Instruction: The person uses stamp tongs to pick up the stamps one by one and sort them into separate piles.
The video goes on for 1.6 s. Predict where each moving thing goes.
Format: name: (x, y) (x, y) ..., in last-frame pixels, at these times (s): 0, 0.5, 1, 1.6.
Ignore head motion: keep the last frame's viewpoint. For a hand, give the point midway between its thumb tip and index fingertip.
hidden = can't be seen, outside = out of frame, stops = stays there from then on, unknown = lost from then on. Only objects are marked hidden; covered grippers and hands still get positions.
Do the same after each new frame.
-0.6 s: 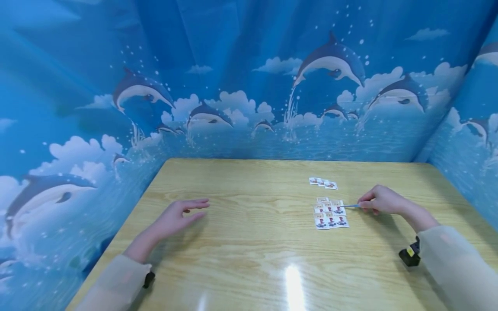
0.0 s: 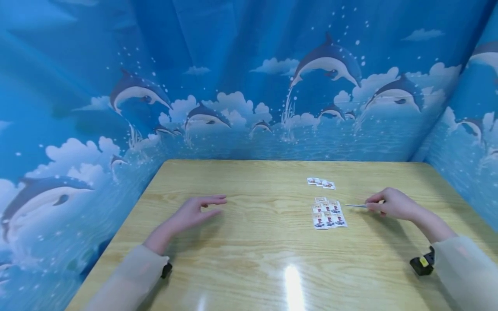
metal stamp tongs: (360, 206) (380, 212) (385, 215) (385, 215)
left hand: (223, 206) (250, 206) (258, 206) (271, 204)
right hand: (365, 206) (386, 216) (392, 221) (389, 222)

